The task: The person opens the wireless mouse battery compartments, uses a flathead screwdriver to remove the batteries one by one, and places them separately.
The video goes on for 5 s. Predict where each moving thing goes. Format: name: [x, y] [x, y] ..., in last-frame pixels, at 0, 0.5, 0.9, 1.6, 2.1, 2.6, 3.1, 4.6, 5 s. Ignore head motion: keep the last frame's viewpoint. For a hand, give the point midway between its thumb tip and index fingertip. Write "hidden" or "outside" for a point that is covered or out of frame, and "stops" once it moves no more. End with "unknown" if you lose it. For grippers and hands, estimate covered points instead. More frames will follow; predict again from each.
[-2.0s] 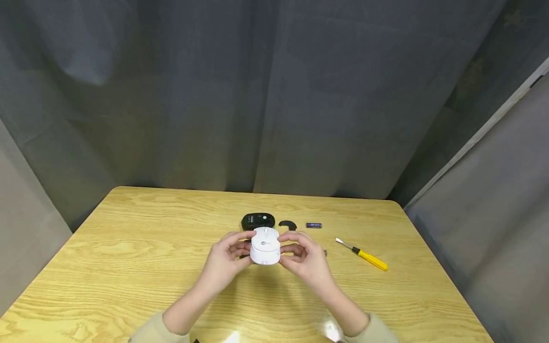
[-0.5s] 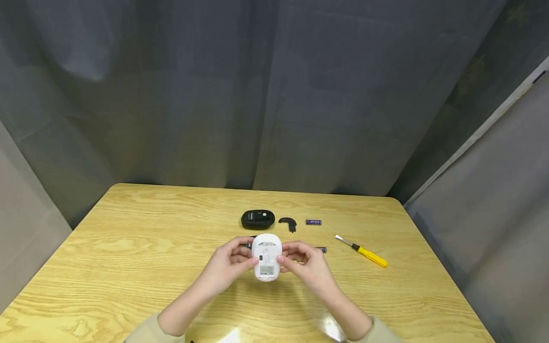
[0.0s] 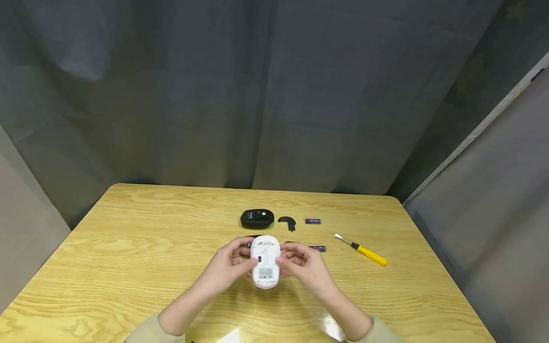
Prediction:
white wireless mouse: [266, 262] [265, 265] [267, 268] [268, 270] [268, 270] [268, 274] [264, 275] [256, 271] [256, 272]
white battery cover: [269, 246] [268, 249] [271, 252] [271, 253] [273, 247] [276, 244] [279, 239] [296, 270] [296, 272]
blue AA battery: hidden hidden hidden hidden [275, 269] [276, 267] [271, 267] [263, 263] [263, 264]
left hand: [266, 248] [267, 251] [269, 253] [270, 254] [270, 255] [271, 258] [266, 258] [257, 255] [258, 256]
right hand: [286, 253] [284, 252] [281, 251] [281, 253] [283, 249] [287, 241] [293, 236] [308, 265] [307, 269]

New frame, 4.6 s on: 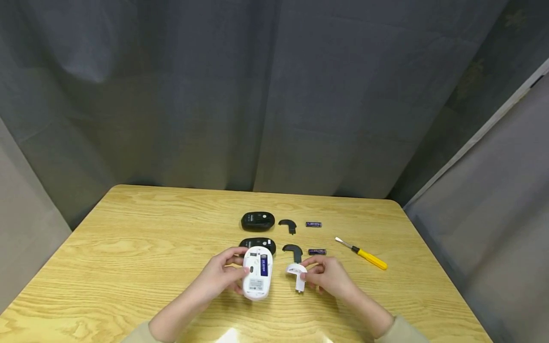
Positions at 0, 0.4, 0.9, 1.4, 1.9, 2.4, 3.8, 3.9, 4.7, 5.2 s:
white wireless mouse: [257, 273] [258, 274] [258, 274] [260, 274] [260, 274] [263, 275] [269, 291] [268, 292] [273, 278] [275, 267]
blue AA battery: [264, 266] [264, 266] [265, 267] [266, 267] [267, 266] [269, 267] [278, 289] [278, 290] [282, 279] [284, 271]
left hand: [258, 257] [259, 259] [260, 258] [260, 258] [261, 258] [263, 258] [272, 272] [272, 272] [273, 264] [275, 264]
right hand: [309, 268] [308, 271] [309, 273] [309, 273] [311, 265] [305, 258] [282, 269] [281, 270] [288, 260] [294, 254]

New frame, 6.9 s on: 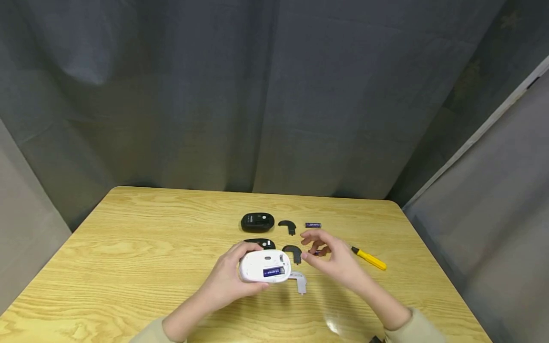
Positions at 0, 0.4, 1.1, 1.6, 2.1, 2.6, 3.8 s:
yellow-handled flathead screwdriver: [361, 253] [361, 253] [361, 253] [361, 253] [361, 254] [360, 253] [356, 237]
right hand: [308, 243] [326, 238] [355, 239] [361, 245] [362, 249] [363, 250] [357, 236]

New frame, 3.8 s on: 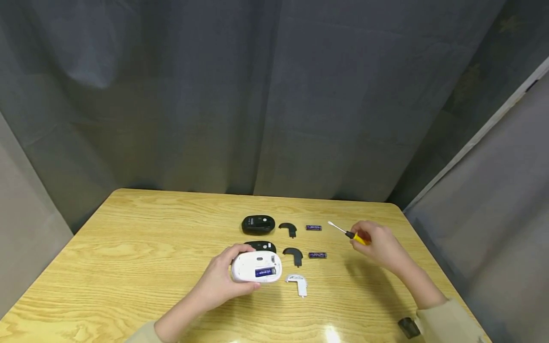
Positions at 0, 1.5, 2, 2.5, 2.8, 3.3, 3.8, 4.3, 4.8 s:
yellow-handled flathead screwdriver: [356, 238] [321, 258] [314, 268] [312, 270] [311, 271] [307, 277] [304, 281] [303, 280] [308, 273]
right hand: [358, 238] [323, 259] [317, 267] [315, 270] [315, 271] [312, 277] [309, 282] [306, 280] [311, 270]

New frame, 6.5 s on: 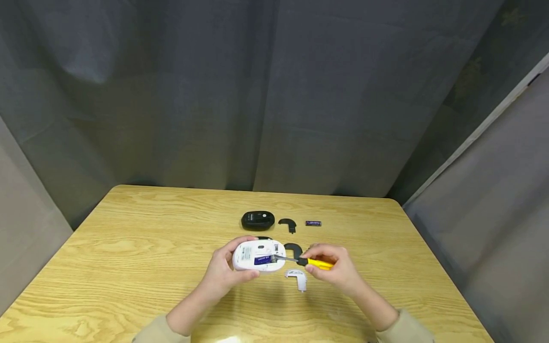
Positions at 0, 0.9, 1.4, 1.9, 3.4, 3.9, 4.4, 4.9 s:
yellow-handled flathead screwdriver: [310, 262] [312, 260] [323, 251] [338, 239] [358, 242] [357, 248] stops
right hand: [311, 261] [313, 259] [323, 251] [339, 239] [359, 239] [360, 244] [359, 245] [361, 236]

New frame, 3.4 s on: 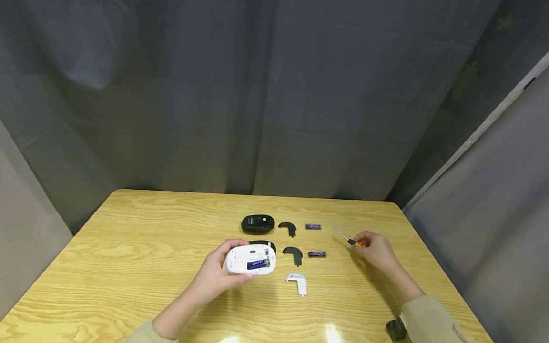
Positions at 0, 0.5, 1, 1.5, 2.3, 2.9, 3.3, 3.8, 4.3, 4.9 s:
white wireless mouse: [251, 260] [251, 261] [251, 261] [251, 261] [253, 259] [254, 259] [256, 260] stops
blue AA battery: [258, 264] [258, 264] [258, 264] [259, 264] [260, 263] [263, 262] [264, 264] [269, 268] [272, 270] [282, 260]
left hand: [259, 259] [259, 259] [259, 260] [260, 259] [261, 257] [263, 257] [265, 258] stops
right hand: [359, 242] [360, 247] [359, 248] [361, 239] [356, 224] [337, 228] [309, 244] [289, 262] [286, 267] [300, 258]

